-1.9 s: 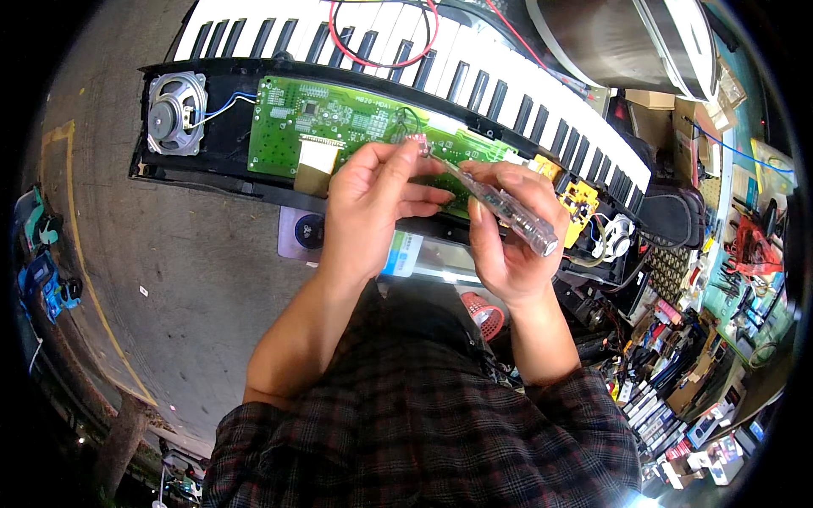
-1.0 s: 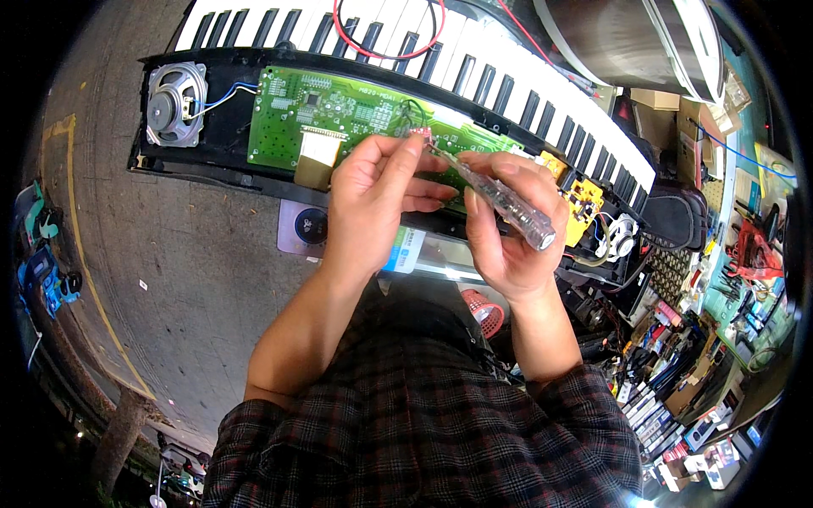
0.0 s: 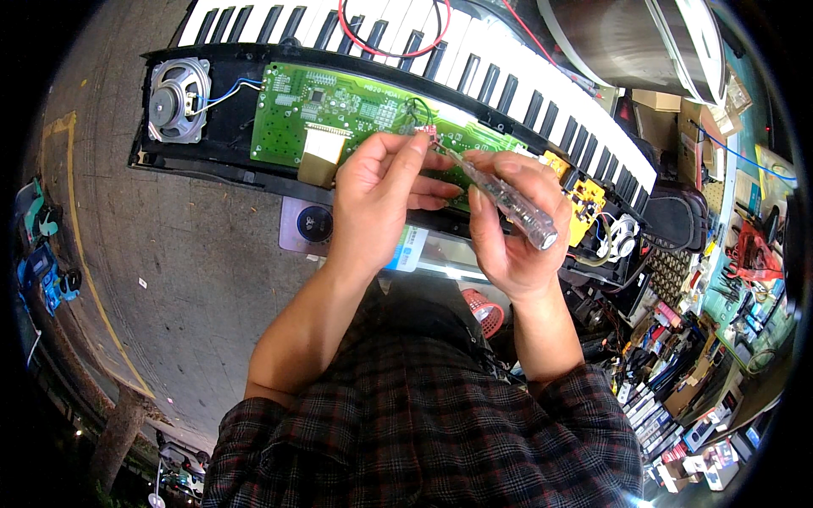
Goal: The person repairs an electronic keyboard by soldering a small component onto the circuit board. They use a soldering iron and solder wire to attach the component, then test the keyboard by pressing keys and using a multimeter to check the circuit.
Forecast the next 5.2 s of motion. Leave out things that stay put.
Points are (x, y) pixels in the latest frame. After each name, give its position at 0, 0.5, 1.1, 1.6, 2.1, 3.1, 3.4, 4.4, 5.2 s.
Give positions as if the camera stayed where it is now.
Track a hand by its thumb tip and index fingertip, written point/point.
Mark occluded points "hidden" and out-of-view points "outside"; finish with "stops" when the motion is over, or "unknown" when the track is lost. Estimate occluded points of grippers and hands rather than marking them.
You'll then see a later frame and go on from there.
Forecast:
clear-handled tester screwdriver: (504, 199) (504, 195) (505, 192) (496, 199) (537, 210) (591, 249) (654, 315) (620, 364) (650, 343)
left hand: (417, 138)/(430, 141) (417, 139)/(431, 144) (416, 139)/(430, 145) (416, 141)/(429, 143) (414, 137)/(428, 139) (488, 254)/(493, 225) (542, 263)/(540, 253) (580, 348)/(587, 337) (633, 283)/(635, 272)
right hand: (473, 189)/(503, 162) (460, 193)/(497, 163) (462, 192)/(491, 160) (452, 193)/(489, 165) (494, 199)/(531, 175) (599, 249)/(587, 215) (603, 298)/(606, 276) (598, 364)/(596, 361) (631, 345)/(630, 340)

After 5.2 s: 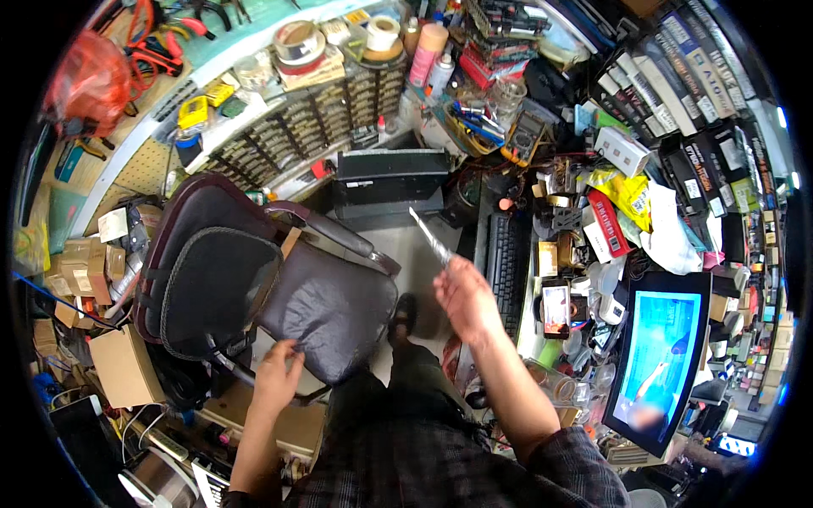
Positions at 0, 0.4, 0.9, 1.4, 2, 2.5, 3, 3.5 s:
clear-handled tester screwdriver: (433, 240) (513, 141) (509, 145) (494, 126) (489, 120) stops
blue tweezers: (475, 127) (475, 127) (475, 127) (475, 127) (475, 127) (486, 131) (491, 122) (486, 139)
left hand: (301, 358)/(291, 345) (338, 396)/(329, 388) (189, 256)/(173, 242) (124, 231)/(118, 229) (121, 233)/(120, 248) (119, 241)/(112, 247) (122, 234)/(121, 245) (121, 237)/(120, 247)
right hand: (457, 263)/(447, 261) (528, 154)/(525, 153) (528, 158)/(527, 156) (504, 156)/(507, 154) (503, 162)/(511, 151) (492, 152)/(502, 140) (499, 132)/(510, 126) (493, 154)/(511, 135)

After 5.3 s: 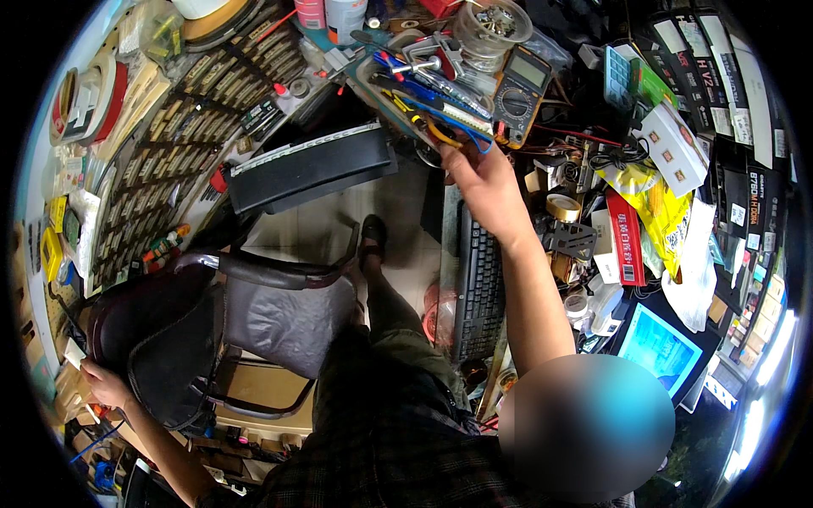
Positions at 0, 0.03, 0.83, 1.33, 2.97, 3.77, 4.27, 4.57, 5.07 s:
left hand: (83, 359)/(85, 358) (83, 360)/(84, 359) (83, 364)/(83, 362) (88, 373)/(80, 368) (83, 365)/(86, 366) (89, 351)/(93, 348) (95, 348)/(96, 345) (96, 331)/(106, 328) (112, 359)/(117, 355)
right hand: (451, 151)/(451, 136) (448, 151)/(451, 136) (463, 141)/(472, 140) (431, 150)/(431, 143) (461, 168)/(462, 170) (356, 326)/(355, 313) (332, 357)/(328, 346) (303, 330)/(299, 319) unknown

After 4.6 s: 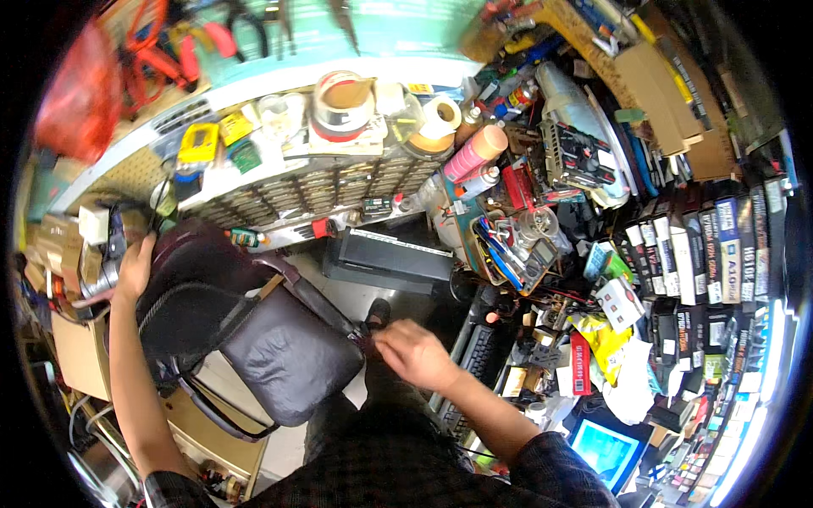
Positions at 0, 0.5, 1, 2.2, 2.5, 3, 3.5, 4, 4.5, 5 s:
small dark precision screwdriver: hidden hidden (494, 31) (536, 45) (541, 75) (541, 87) (547, 44) (518, 24) hidden hidden
left hand: (148, 236)/(147, 244) (124, 271)/(127, 273) (127, 268)/(129, 275) (130, 273)/(131, 282) (132, 266)/(134, 273) (123, 264)/(124, 272) (119, 264)/(121, 273) (117, 267)/(118, 275) (116, 263)/(117, 268) (439, 212)/(457, 151)
right hand: (382, 347)/(383, 339) (478, 120)/(481, 114) (490, 45)/(500, 40) (556, 50)/(552, 49) (568, 83)/(565, 81) (551, 93)/(558, 93) (552, 53)/(561, 54) (531, 23)/(533, 24) (555, 36)/(558, 35) (443, 197)/(458, 182)

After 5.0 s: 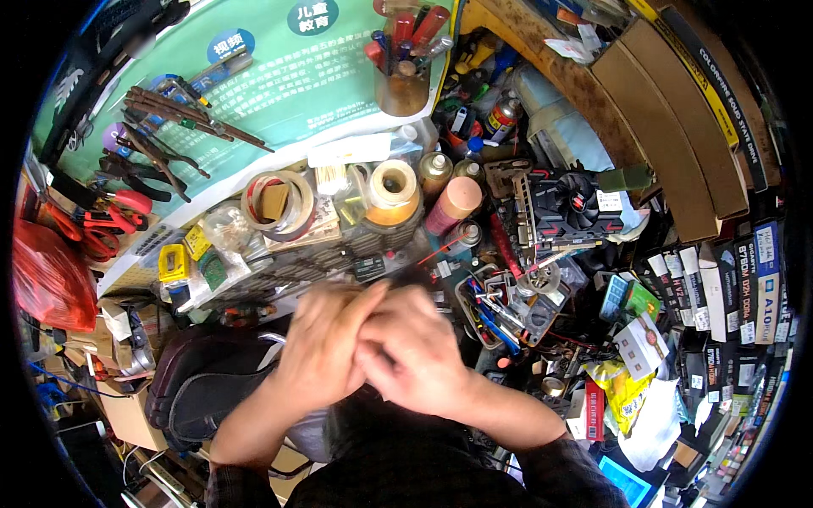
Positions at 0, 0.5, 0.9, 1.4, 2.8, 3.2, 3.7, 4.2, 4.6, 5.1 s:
left hand: (371, 339)/(368, 283) (425, 78)/outside (405, 36)/(367, 0) (408, 39)/(378, 5) (371, 381)/(363, 368) (368, 389)/(361, 377) (369, 404)/(364, 393) (364, 413)/(358, 405) stops
right hand: (358, 341)/(365, 330) (420, 346)/(424, 331) (422, 353)/(423, 342) (434, 80)/(424, 52) (422, 86)/(433, 64) (436, 89)/(442, 68) (433, 78)/(445, 62) (421, 59)/(431, 77) (447, 54)/(463, 67) (449, 43)/(462, 46)

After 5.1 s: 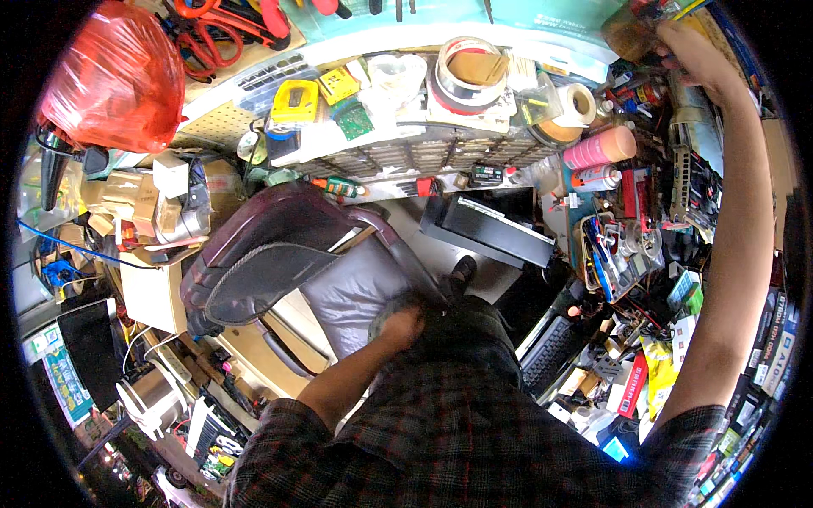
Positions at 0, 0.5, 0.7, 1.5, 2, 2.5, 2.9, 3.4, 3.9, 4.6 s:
small dark precision screwdriver: hidden hidden hidden (626, 195) (604, 190) (510, 236) (481, 299) (476, 304) (472, 306) (463, 309)
left hand: (424, 323)/(418, 317) (420, 320)/(415, 316) (418, 320)/(412, 316) (605, 188)/(610, 161) (588, 179)/(588, 163) (493, 224)/(494, 223) (471, 284)/(467, 284) (468, 288)/(465, 291) (464, 292)/(461, 295) (456, 294)/(454, 295)
right hand: (661, 30)/(660, 35) (663, 39)/(664, 48) (689, 37)/(690, 40) (650, 217)/(635, 197) (626, 208)/(610, 199) (633, 140)/(623, 138) (664, 59)/(659, 39) (643, 49)/(651, 34) (644, 51)/(650, 34) (660, 41)/(658, 34)

